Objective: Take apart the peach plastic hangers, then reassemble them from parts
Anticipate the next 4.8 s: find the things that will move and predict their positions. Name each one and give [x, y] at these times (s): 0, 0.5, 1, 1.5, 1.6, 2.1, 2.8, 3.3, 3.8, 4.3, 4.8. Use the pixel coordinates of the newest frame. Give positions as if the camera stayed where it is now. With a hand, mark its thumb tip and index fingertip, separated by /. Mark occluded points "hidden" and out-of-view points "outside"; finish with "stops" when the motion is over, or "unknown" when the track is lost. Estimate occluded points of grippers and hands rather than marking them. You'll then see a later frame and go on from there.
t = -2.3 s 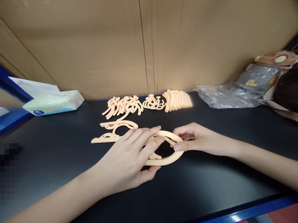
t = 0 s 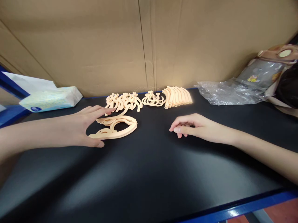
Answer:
folded peach plastic hanger: [114, 127] [114, 127] [113, 126] [113, 126] [113, 126] [113, 126] [113, 126] [112, 125] [106, 124] stops
left hand: [104, 138]/[112, 109] [102, 134]/[108, 111] [102, 134]/[109, 111] [104, 133]/[109, 112] [104, 134]/[110, 112] [103, 132]/[108, 111] [102, 134]/[107, 110] [100, 135]/[107, 111] [111, 104]/[110, 100] [146, 140]/[154, 132] [158, 165]/[171, 156]
right hand: [174, 130]/[172, 134] [175, 131]/[172, 135] [175, 131]/[172, 135] [175, 132]/[172, 135] [175, 131]/[172, 135] [176, 131]/[173, 135] [176, 131]/[173, 135] [176, 132]/[172, 135] [175, 132]/[172, 136] [176, 125]/[173, 128] [190, 89]/[190, 87]

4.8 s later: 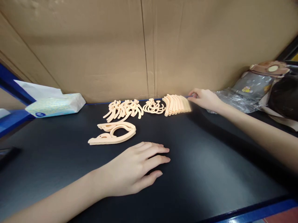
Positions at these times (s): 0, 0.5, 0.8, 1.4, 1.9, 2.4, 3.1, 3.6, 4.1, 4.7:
long curved peach hanger arm: hidden [188, 104] [191, 101] [177, 113] [172, 143] [172, 156] stops
long curved peach hanger arm: hidden [186, 102] [190, 100] [177, 110] [171, 140] [172, 151] stops
left hand: [160, 173]/[172, 164] [157, 172]/[169, 164] [158, 172]/[169, 165] [152, 154]/[159, 153] [153, 148]/[155, 146] [153, 160]/[156, 157] [154, 161]/[156, 156] [150, 152]/[150, 153] [146, 150]/[139, 158] [149, 151]/[152, 140]
right hand: [189, 98]/[189, 97] [184, 101]/[186, 97] [187, 100]/[189, 95] [180, 115]/[180, 108] [172, 143]/[170, 142] [174, 155]/[171, 152] [172, 157]/[172, 153] [174, 132]/[174, 130] [158, 108]/[158, 109] [153, 105]/[154, 108]

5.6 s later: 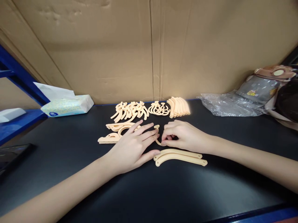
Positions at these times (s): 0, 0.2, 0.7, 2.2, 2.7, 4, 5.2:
small peach hanger end piece: hidden hidden hidden [122, 98] [182, 116] [186, 129] [185, 130]
left hand: [159, 152]/[160, 138] [160, 153]/[160, 137] [154, 135]/[152, 123] [130, 98]/[124, 100] [172, 112]/[173, 110] unknown
right hand: [161, 143]/[165, 144] [169, 136]/[170, 138] [177, 132]/[175, 132] [179, 132]/[175, 131] [182, 124]/[178, 129] [187, 124]/[187, 127] [184, 125]/[185, 128]

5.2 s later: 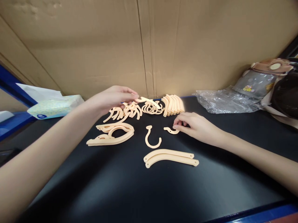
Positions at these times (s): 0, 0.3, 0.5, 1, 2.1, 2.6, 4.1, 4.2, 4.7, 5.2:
small peach hanger end piece: [147, 101] [172, 116] [178, 126] [179, 129] [178, 129] stops
left hand: [140, 99]/[138, 100] [167, 118]/[161, 118] [174, 127]/[168, 125] [176, 129]/[173, 128] [167, 127]/[170, 130] [166, 126]/[170, 128] [144, 141]/[150, 141] stops
right hand: [174, 125]/[176, 128] [180, 112]/[177, 109] [179, 122]/[177, 119] [183, 130]/[181, 131] [182, 129]/[181, 129] [183, 127]/[180, 127] [187, 127]/[184, 125] [187, 127]/[184, 125] [185, 129]/[182, 124] [186, 127]/[182, 124]

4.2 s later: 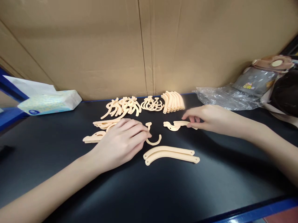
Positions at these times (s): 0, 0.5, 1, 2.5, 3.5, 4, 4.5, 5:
peach plastic hanger hook: [151, 138] [151, 138] [151, 138] [152, 135] [164, 149] [159, 130] [161, 134] [164, 132]
left hand: [144, 138]/[149, 137] [143, 138]/[148, 137] [144, 138]/[147, 138] [145, 142]/[151, 140] [156, 162]/[161, 161] [150, 144]/[150, 140] [151, 146]/[153, 143] [148, 144]/[155, 137]
right hand: [188, 124]/[185, 122] [186, 125]/[183, 120] [187, 124]/[183, 121] [182, 122]/[180, 123] [174, 136]/[165, 134] [176, 134]/[174, 134] [174, 143]/[173, 144] [170, 157]/[164, 141]

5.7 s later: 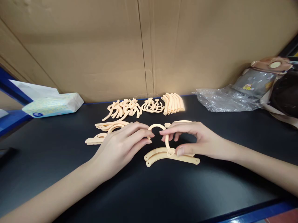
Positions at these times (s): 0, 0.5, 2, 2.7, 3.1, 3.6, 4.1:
long curved peach hanger arm: [172, 157] [172, 157] [172, 157] [172, 157] [175, 171] [157, 163] [140, 159]
long curved peach hanger arm: [165, 150] [165, 150] [176, 144] [177, 139] stops
peach plastic hanger hook: [164, 131] [169, 125] [168, 121] stops
left hand: [148, 139]/[152, 136] [151, 144]/[150, 137] [161, 166]/[163, 149] [160, 165]/[159, 152] [157, 150]/[156, 150] [151, 136]/[155, 134] [153, 137]/[152, 151]
right hand: [172, 155]/[161, 138] [172, 135]/[169, 132] [173, 126]/[164, 124] [174, 127]/[165, 126] [173, 126]/[165, 125] [174, 126]/[166, 123] [185, 123]/[166, 123]

